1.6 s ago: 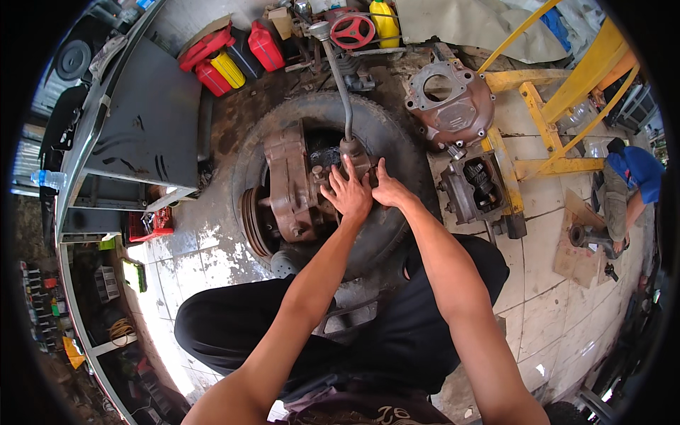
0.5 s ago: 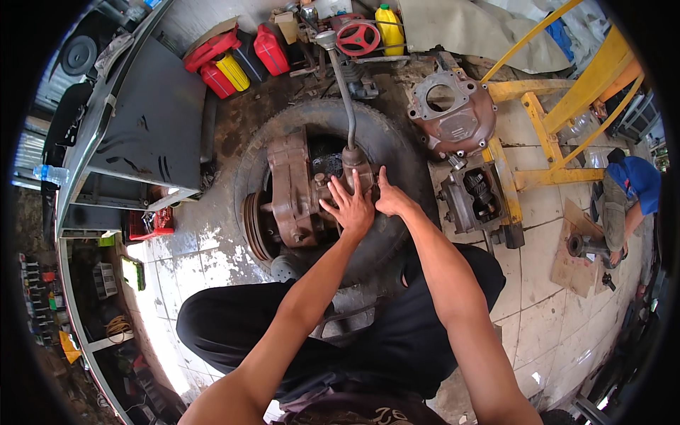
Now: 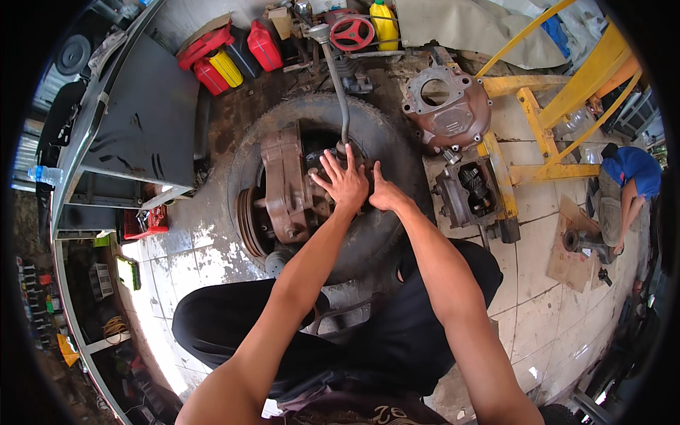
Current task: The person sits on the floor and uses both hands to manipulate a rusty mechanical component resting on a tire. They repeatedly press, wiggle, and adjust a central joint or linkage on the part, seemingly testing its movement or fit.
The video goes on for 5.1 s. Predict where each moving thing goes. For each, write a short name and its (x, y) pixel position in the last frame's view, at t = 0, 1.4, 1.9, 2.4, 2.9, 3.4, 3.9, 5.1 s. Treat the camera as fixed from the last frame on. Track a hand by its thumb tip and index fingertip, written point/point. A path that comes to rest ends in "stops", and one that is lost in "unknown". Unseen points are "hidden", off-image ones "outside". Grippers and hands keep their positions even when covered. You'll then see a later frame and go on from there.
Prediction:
left hand: (361, 168)/(345, 145) (365, 181)/(346, 154) (366, 186)/(342, 163) (365, 183)/(336, 166) unknown
right hand: (375, 201)/(383, 163) (382, 210)/(379, 173) (383, 202)/(379, 168) (381, 206)/(376, 170) (379, 207)/(376, 172) (380, 204)/(381, 166) (377, 201)/(379, 164) (366, 207)/(371, 199)

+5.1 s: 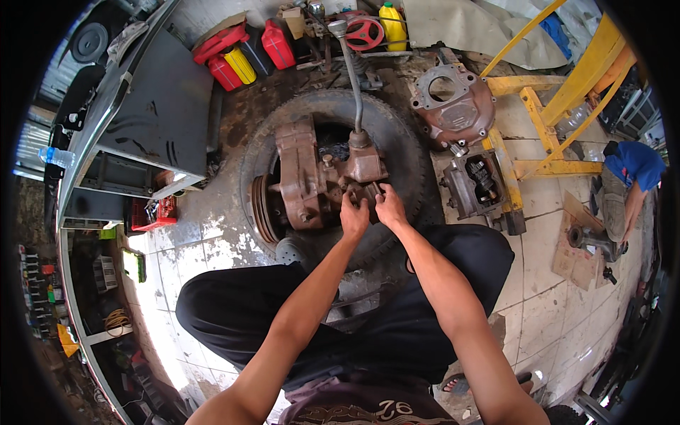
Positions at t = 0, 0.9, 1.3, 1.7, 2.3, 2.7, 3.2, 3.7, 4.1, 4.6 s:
small piece of brown sandpaper: (373, 192) (379, 180) (373, 180) (374, 184) (373, 182) (377, 182) (381, 176) (377, 177) (379, 176) (373, 181)
left hand: (364, 198)/(359, 198) (362, 188)/(359, 182) (361, 176)/(363, 173) (357, 169)/(350, 173) (359, 198)/(324, 157) (358, 198)/(324, 157) (358, 205)/(326, 158) unknown
right hand: (377, 193)/(381, 186) (384, 184)/(379, 174) (381, 183)/(369, 172) (369, 188)/(364, 178) (373, 207)/(364, 179) (376, 204)/(371, 174) (381, 198)/(377, 169) (381, 197)/(369, 170) stops

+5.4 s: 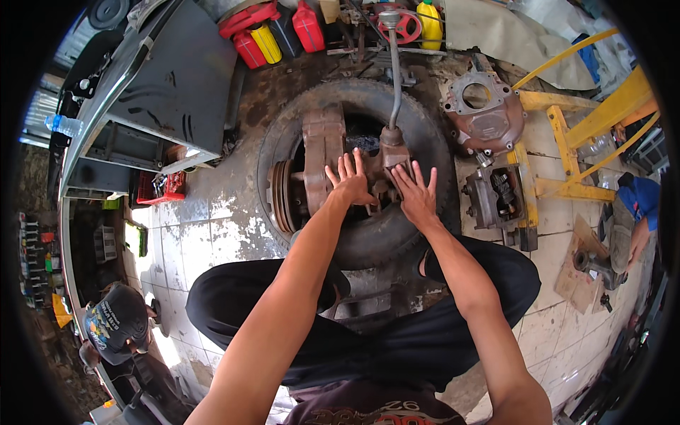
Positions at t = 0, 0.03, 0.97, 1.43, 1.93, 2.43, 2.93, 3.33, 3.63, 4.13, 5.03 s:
right hand: (411, 193)/(400, 167) (410, 192)/(399, 167) (407, 198)/(395, 171) (407, 193)/(394, 169) (409, 192)/(401, 167) (403, 193)/(392, 171) (408, 195)/(396, 171) (406, 198)/(394, 174) (406, 198)/(392, 173) (403, 196)/(397, 169) (397, 189)/(401, 166)

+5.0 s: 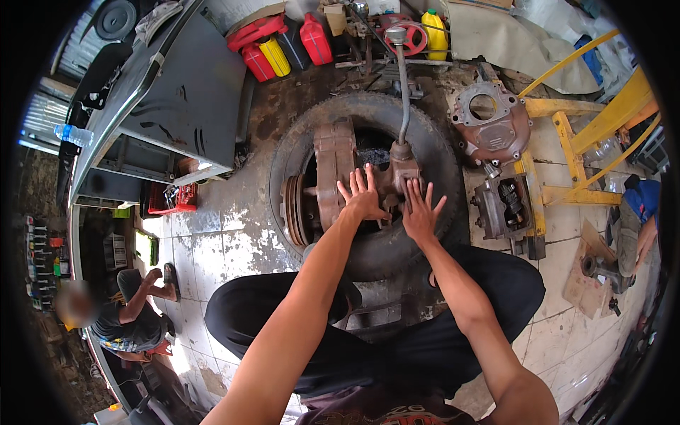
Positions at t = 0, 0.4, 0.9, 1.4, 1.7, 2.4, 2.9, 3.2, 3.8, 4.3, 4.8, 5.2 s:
small piece of brown sandpaper: (414, 188) (412, 173) (410, 192) (414, 177) (416, 176) (412, 190) (416, 175) (415, 176) (413, 175) (411, 189) (416, 171) (413, 191)
right hand: (406, 200)/(410, 178) (403, 186)/(408, 166) (401, 196)/(406, 177) (405, 190)/(411, 172) (409, 187)/(414, 168) (407, 197)/(412, 180) (409, 185)/(415, 169) (407, 188)/(413, 170) (401, 189)/(411, 170) (393, 202)/(410, 177) (396, 188)/(411, 166) (394, 201)/(410, 180)

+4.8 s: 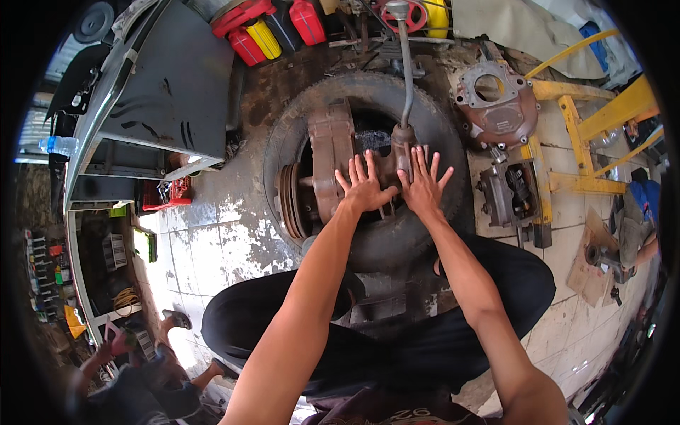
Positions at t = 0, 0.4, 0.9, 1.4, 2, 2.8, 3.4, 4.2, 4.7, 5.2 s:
small piece of brown sandpaper: (419, 158) (416, 180) (419, 169) (416, 170) (414, 181) (416, 176) (415, 176) (416, 180) (416, 182) (420, 175)
right hand: (398, 177)/(413, 153) (396, 191)/(412, 168) (396, 189)/(413, 163) (402, 190)/(412, 166) (407, 197)/(411, 169) stops

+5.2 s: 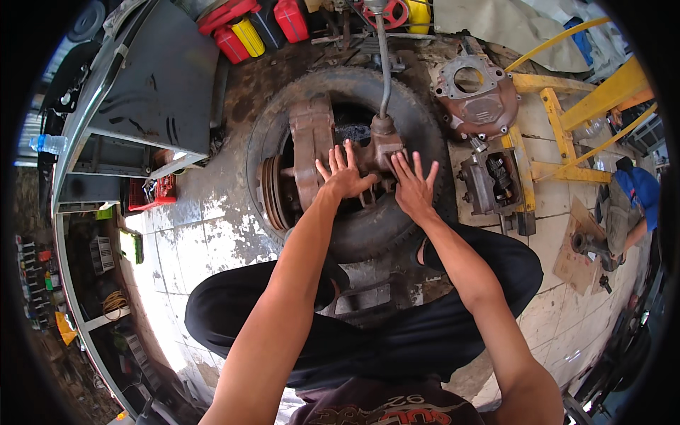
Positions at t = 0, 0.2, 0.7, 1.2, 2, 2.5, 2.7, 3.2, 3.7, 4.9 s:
small piece of brown sandpaper: (402, 164) (399, 165) (394, 169) (397, 159) (389, 167) (395, 169) (393, 166) (417, 143) (397, 212) (398, 203)
right hand: (399, 186)/(392, 159) (398, 183)/(392, 156) (393, 189)/(384, 165) (398, 177)/(389, 152) (401, 181)/(392, 157) (404, 185)/(391, 161) (401, 184)/(391, 159) (417, 147)/(420, 143) (406, 209)/(396, 211) (406, 201)/(401, 195)

